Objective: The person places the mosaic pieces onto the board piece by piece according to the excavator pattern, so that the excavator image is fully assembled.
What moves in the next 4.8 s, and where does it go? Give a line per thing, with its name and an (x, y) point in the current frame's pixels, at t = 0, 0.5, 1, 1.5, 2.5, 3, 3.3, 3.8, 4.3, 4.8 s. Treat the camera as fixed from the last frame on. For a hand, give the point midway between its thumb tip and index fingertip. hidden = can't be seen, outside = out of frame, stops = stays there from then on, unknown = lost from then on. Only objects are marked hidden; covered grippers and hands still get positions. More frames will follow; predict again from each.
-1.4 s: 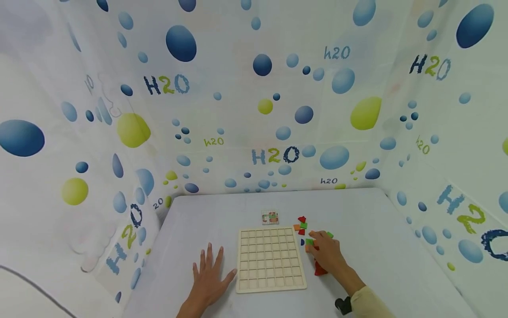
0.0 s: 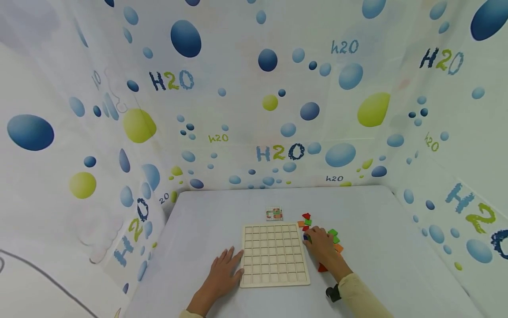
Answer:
orange square mosaic piece: (319, 231) (319, 231) (319, 231) (319, 231) (319, 231) (317, 232) (317, 231) (314, 228) (315, 228) (306, 237)
right hand: (298, 239) (290, 240) (288, 242) (287, 242) (288, 242) (310, 230) (311, 231) (307, 228) (308, 228) (299, 236)

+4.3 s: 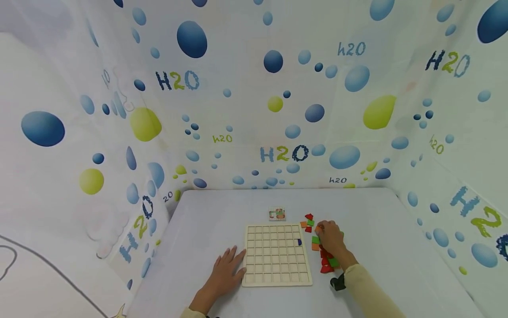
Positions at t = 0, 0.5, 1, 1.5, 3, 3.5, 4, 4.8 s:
orange square mosaic piece: (318, 230) (309, 239) (301, 249) stops
right hand: (311, 229) (303, 237) (292, 252) (292, 253) (302, 231) (300, 232) (304, 233) (307, 233)

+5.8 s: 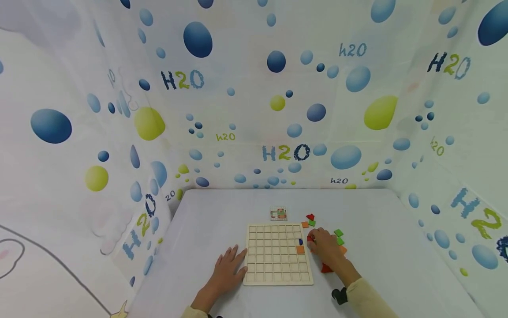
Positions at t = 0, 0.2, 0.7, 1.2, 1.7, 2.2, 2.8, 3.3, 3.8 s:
red quarter-circle mosaic piece: (310, 238) (307, 247) (303, 255) stops
right hand: (302, 241) (299, 249) (294, 257) (294, 261) (294, 261) (304, 234) (305, 220) stops

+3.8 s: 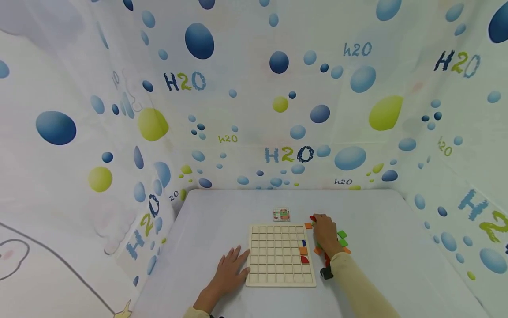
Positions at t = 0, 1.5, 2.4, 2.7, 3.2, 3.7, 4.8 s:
red quarter-circle mosaic piece: (317, 216) (326, 227) (319, 232) (318, 232) (318, 231) (318, 233) (307, 266)
right hand: (308, 219) (317, 230) (313, 234) (311, 234) (309, 234) (309, 235) (297, 268)

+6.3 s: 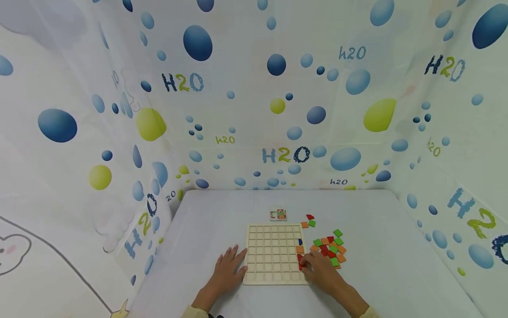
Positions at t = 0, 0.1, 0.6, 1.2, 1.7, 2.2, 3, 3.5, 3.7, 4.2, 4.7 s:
red quarter-circle mosaic piece: (310, 216) (310, 216) (310, 216) (311, 217) (310, 219) (313, 227) (314, 224) (303, 225) (298, 229) (291, 232) (290, 234)
right hand: (295, 268) (294, 266) (306, 230) (304, 217) (305, 221) (310, 229) (307, 227) (296, 228) (289, 231) (282, 236) (282, 237)

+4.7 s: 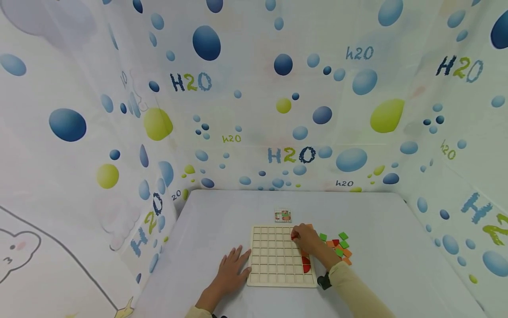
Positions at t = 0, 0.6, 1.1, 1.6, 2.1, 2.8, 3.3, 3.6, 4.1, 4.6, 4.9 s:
orange square mosaic piece: (310, 226) (309, 226) (314, 227) (325, 229) (315, 229) (294, 244) stops
right hand: (287, 239) (301, 226) (305, 228) (316, 230) (307, 231) (286, 248) (288, 248) (288, 247) (292, 242) (321, 240) (317, 238)

